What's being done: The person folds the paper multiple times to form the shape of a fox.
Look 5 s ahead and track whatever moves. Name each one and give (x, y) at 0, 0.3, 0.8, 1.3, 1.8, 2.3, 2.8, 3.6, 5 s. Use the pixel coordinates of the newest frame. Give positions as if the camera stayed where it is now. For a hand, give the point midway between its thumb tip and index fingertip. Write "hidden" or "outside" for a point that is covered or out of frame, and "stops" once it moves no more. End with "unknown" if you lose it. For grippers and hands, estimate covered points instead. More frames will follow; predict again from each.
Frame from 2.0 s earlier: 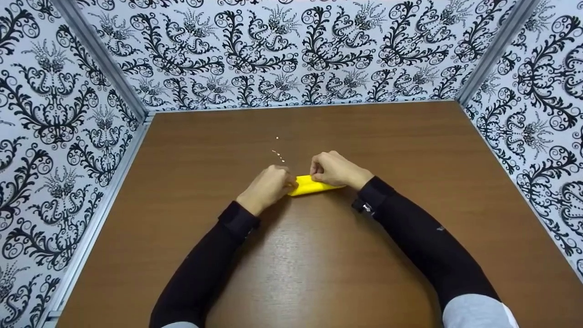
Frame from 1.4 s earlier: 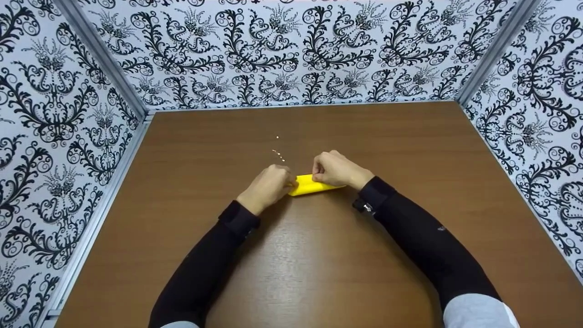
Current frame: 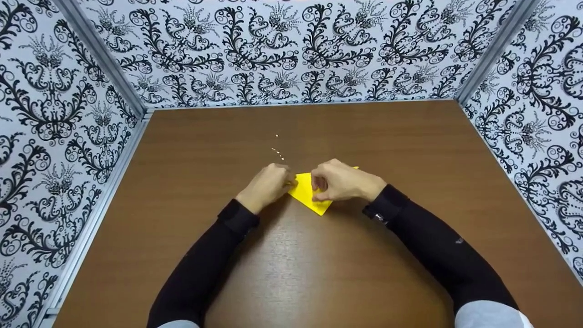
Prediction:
left hand: (296, 188) (296, 188) (296, 188) (296, 189) (297, 189) (296, 189) (296, 187) (296, 189) (311, 187)
right hand: (315, 198) (321, 211) (321, 206) (319, 195) (316, 183) stops

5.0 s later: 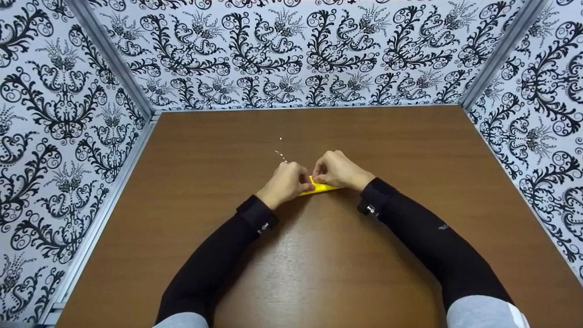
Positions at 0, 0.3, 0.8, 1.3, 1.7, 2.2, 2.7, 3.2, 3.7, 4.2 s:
left hand: (313, 189) (313, 193) (314, 195) (313, 197) (310, 197) (298, 199) (295, 199) (308, 191) (310, 196) (309, 196)

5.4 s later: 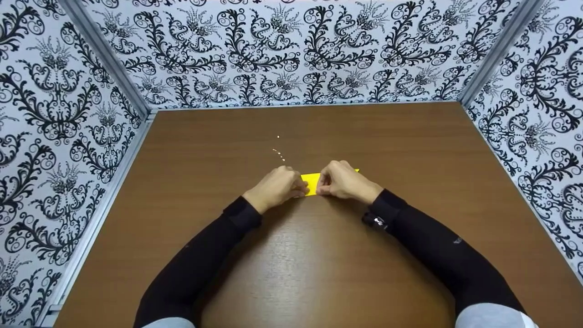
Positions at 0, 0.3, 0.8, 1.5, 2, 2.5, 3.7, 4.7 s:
right hand: (319, 194) (325, 193) (336, 192) (346, 190) (348, 189) (352, 174) stops

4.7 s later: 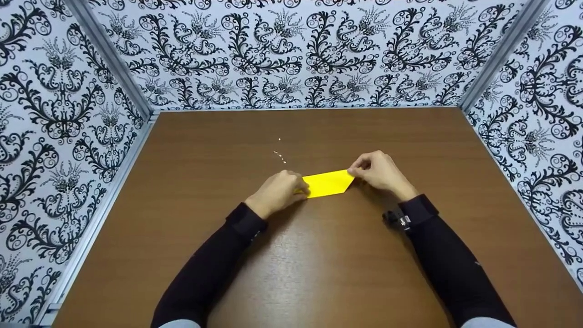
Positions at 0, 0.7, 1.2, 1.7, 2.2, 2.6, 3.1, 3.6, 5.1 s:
yellow origami paper: (316, 185) (315, 180) (315, 168) (314, 160) (318, 162) (321, 155) (323, 157) (325, 160) (326, 152)
left hand: (310, 198) (309, 184) (314, 168) (319, 161) (311, 166) (314, 161) (320, 162) (323, 167) (323, 160)
right hand: (353, 174) (353, 166) (352, 159) (353, 154) (352, 154) (354, 146) (344, 157) (346, 156) (342, 149)

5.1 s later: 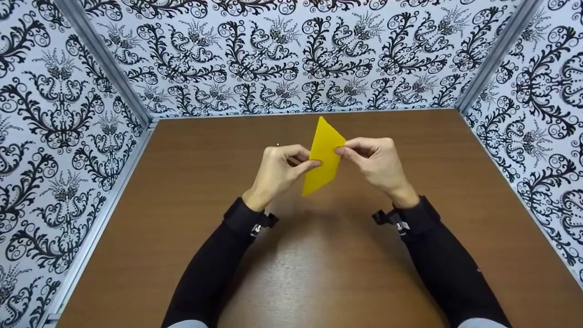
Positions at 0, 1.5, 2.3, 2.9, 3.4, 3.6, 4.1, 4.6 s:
yellow origami paper: (323, 157) (319, 150) (313, 146) (313, 149) (314, 165) (314, 172) (314, 187) (317, 192)
left hand: (320, 165) (314, 155) (309, 151) (309, 155) (311, 164) (312, 169) (312, 182) (309, 185)
right hand: (339, 153) (324, 167) (319, 177) (328, 160) (340, 145) (342, 145) (346, 170) (352, 178)

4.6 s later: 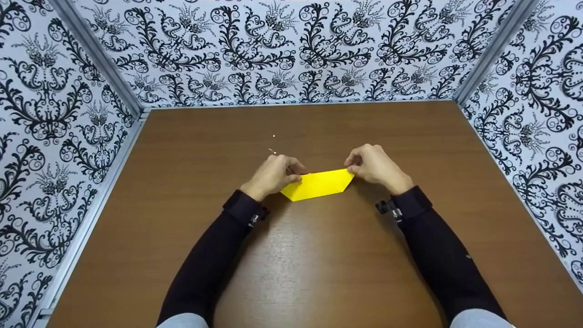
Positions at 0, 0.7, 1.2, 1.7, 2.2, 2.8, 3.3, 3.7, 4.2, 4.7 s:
left hand: (305, 178) (317, 189) (312, 197) (313, 197) (313, 199) (312, 197) (309, 196) (308, 195) (308, 192) (307, 190)
right hand: (349, 170) (350, 175) (350, 176) (350, 176) (349, 174) (347, 172) (343, 179) (339, 185) (335, 192) (331, 198)

